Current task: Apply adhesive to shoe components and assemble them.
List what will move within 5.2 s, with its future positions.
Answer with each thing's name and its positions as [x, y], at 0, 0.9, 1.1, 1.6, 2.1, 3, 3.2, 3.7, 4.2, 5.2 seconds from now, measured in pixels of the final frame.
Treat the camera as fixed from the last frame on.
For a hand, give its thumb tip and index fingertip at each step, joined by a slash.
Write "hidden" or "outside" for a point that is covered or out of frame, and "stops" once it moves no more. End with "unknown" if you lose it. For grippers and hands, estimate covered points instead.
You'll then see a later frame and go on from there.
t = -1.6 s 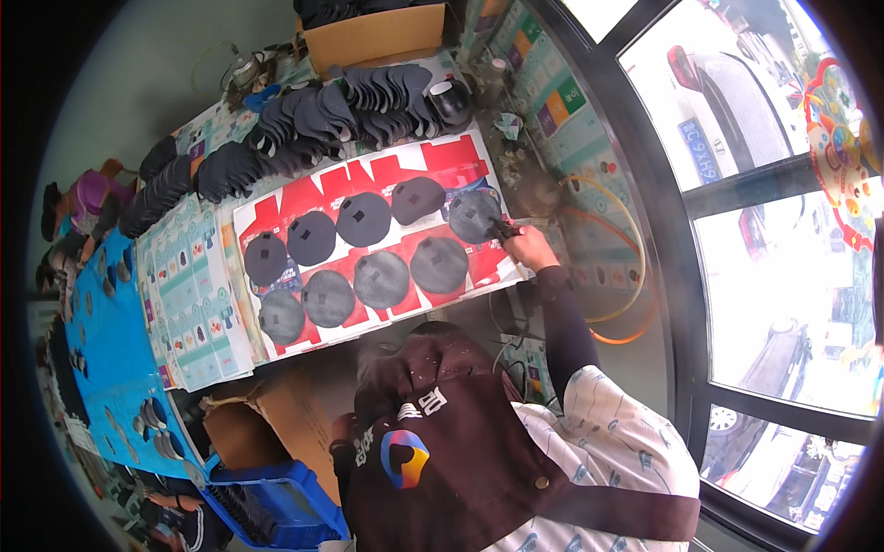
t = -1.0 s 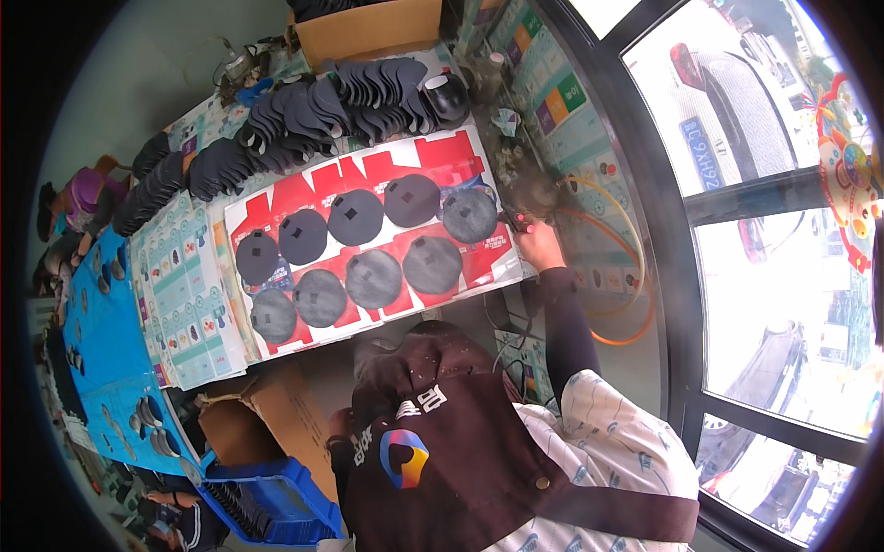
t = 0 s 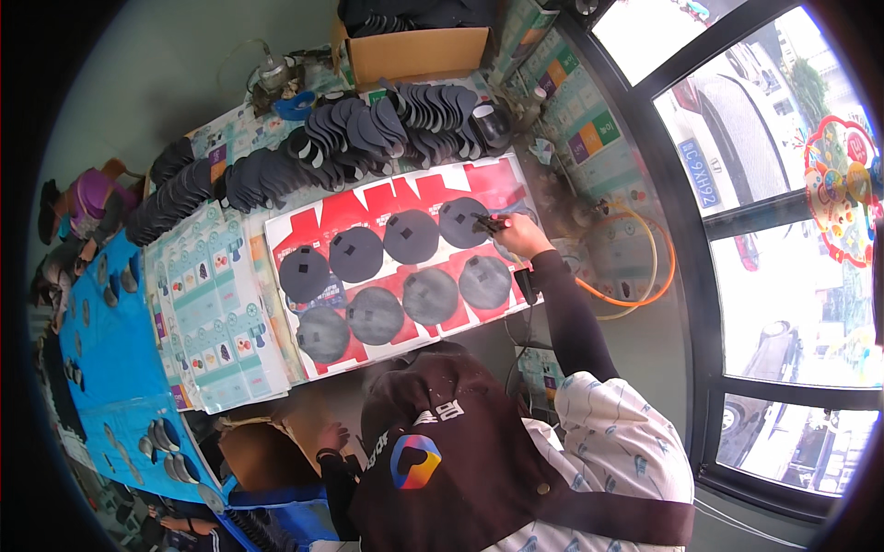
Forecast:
black adhesive spray gun: [492, 224] [508, 226] [494, 227] [503, 229] [443, 226] [444, 239] [454, 226] [457, 229] [401, 252] [381, 240]
left hand: [345, 426]/[343, 420] [353, 427]/[349, 415] [354, 428]/[351, 415] [359, 426]/[357, 419] [362, 435]/[366, 433] [364, 433]/[364, 429] [366, 434]/[362, 427] [371, 438]/[369, 432] [361, 452]/[358, 442] [343, 451]/[346, 448]
right hand: [494, 228]/[495, 223] [510, 231]/[513, 228] [495, 235]/[495, 234] [513, 234]/[512, 231] [446, 235]/[446, 227] [448, 246]/[451, 245] [458, 232]/[461, 227] [459, 239]/[460, 238] [414, 265]/[410, 265] [390, 248]/[389, 240]

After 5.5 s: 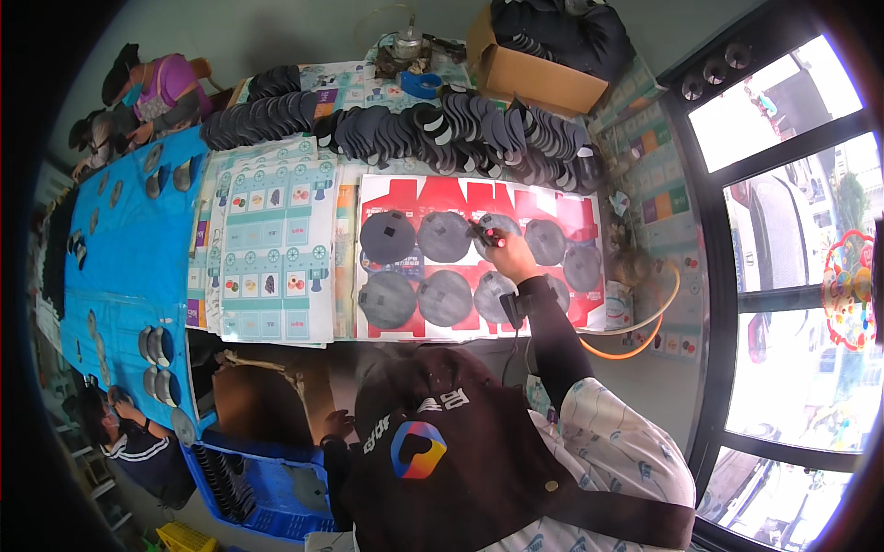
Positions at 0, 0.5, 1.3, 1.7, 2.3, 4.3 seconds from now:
black adhesive spray gun: [488, 236] [475, 247] [453, 240] [417, 231] [421, 222] [553, 278]
left hand: [345, 411]/[349, 409] [357, 428]/[354, 418] [349, 416]/[352, 414] [353, 423]/[356, 422] [361, 430]/[362, 427] [347, 397]/[347, 392]
right hand: [491, 244]/[489, 239] [481, 256]/[480, 253] [459, 257]/[459, 255] [425, 237]/[424, 231] [434, 229]/[429, 224] [548, 293]/[551, 279]

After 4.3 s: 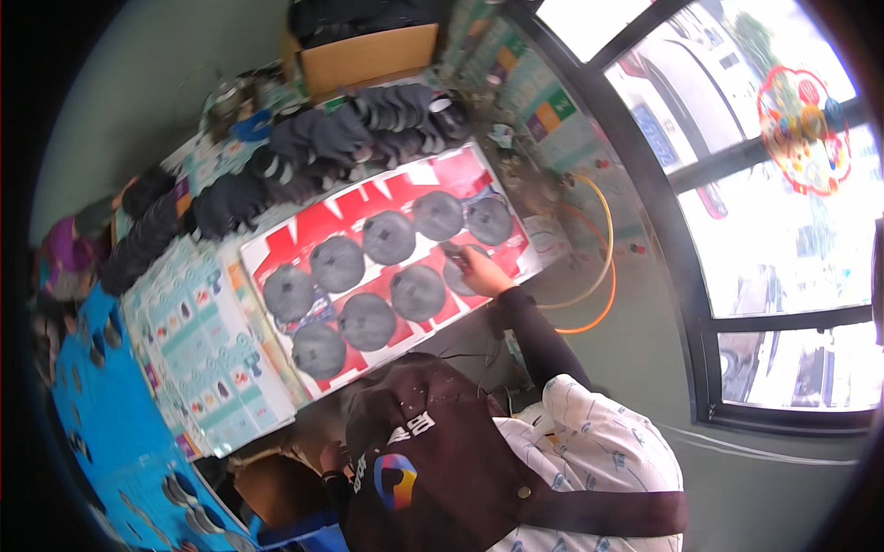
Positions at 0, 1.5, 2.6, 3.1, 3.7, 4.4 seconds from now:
black adhesive spray gun: [454, 254] [541, 246] stops
round dark grey fabric piece: [319, 351] [319, 351] [322, 352] [302, 350] [226, 426] [222, 424]
round dark grey fabric piece: [366, 322] [366, 322] [365, 334] [370, 332] [260, 402] [262, 397]
left hand: [344, 445]/[342, 440] [303, 373]/[292, 355] [300, 361]/[298, 362] [282, 365]/[280, 367] [225, 447]/[222, 445] [216, 445]/[220, 439]
right hand: [461, 268]/[457, 252] [405, 327]/[400, 321] [347, 317]/[344, 311] [364, 330]/[362, 323] [265, 380]/[265, 373] [270, 384]/[266, 377]

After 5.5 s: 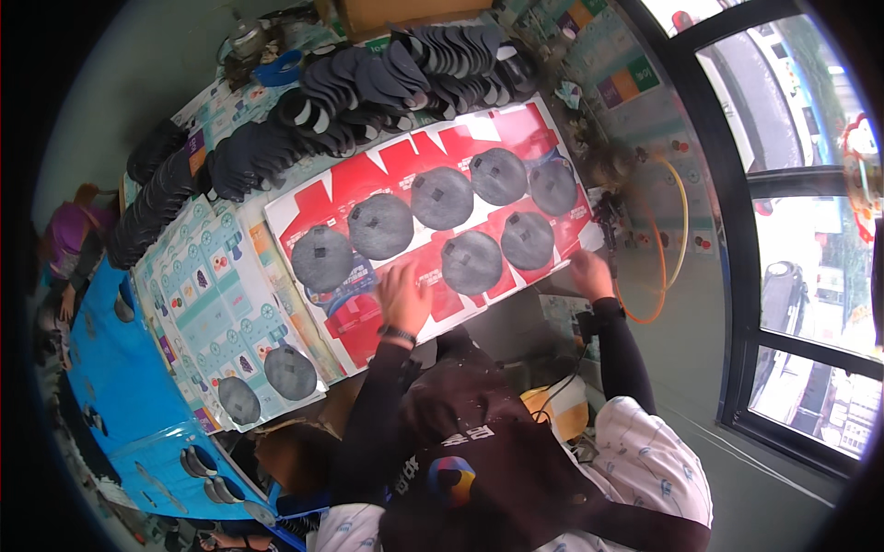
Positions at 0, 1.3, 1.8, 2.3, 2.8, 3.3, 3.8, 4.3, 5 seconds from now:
round dark grey fabric piece: [471, 262] [480, 265] [254, 319] [217, 349] [220, 348] [207, 354] stops
round dark grey fabric piece: [526, 240] [522, 246] [448, 274] [252, 317] [257, 317] stops
left hand: [425, 282]/[416, 262] [460, 266]/[457, 267] [239, 351]/[233, 343] [208, 370]/[207, 369] [208, 371]/[209, 367] [256, 320]/[240, 309] [328, 242]/[328, 218] [324, 237]/[322, 228] [325, 228]/[325, 225]
right hand: [572, 263]/[572, 257] [520, 220]/[520, 216] [452, 251]/[457, 245] [269, 292]/[273, 290] [280, 297]/[275, 290] [374, 262]/[375, 250] [398, 216]/[392, 202] [374, 207]/[368, 198] [367, 211]/[366, 198]

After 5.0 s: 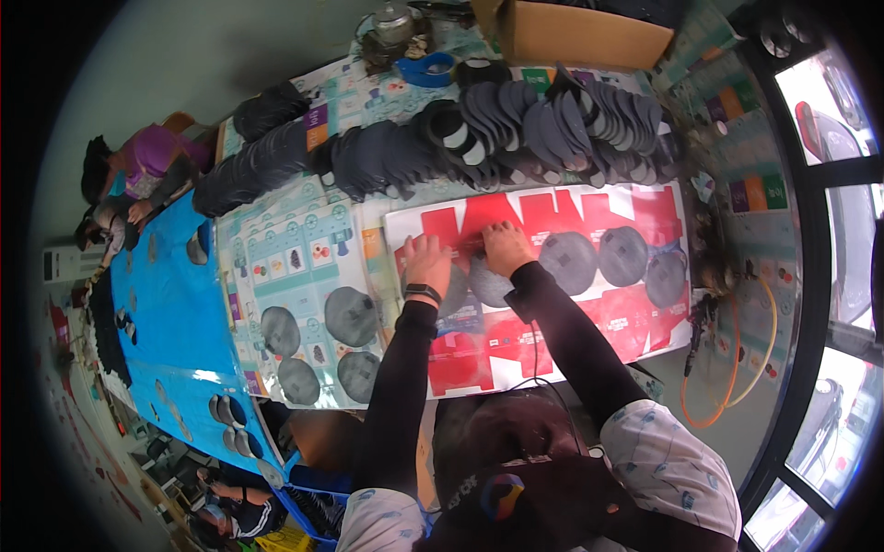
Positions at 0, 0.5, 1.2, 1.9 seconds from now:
round dark grey fabric piece: [446, 286] [397, 279] [275, 267] [259, 274]
round dark grey fabric piece: [490, 277] [502, 293] [331, 247] [341, 243]
left hand: [444, 255]/[444, 252] [357, 283]/[351, 275] [261, 284]/[259, 279] [272, 336]/[266, 326]
right hand: [490, 250]/[491, 235] [502, 287]/[515, 276] [353, 239]/[346, 226] [486, 309]/[491, 297]

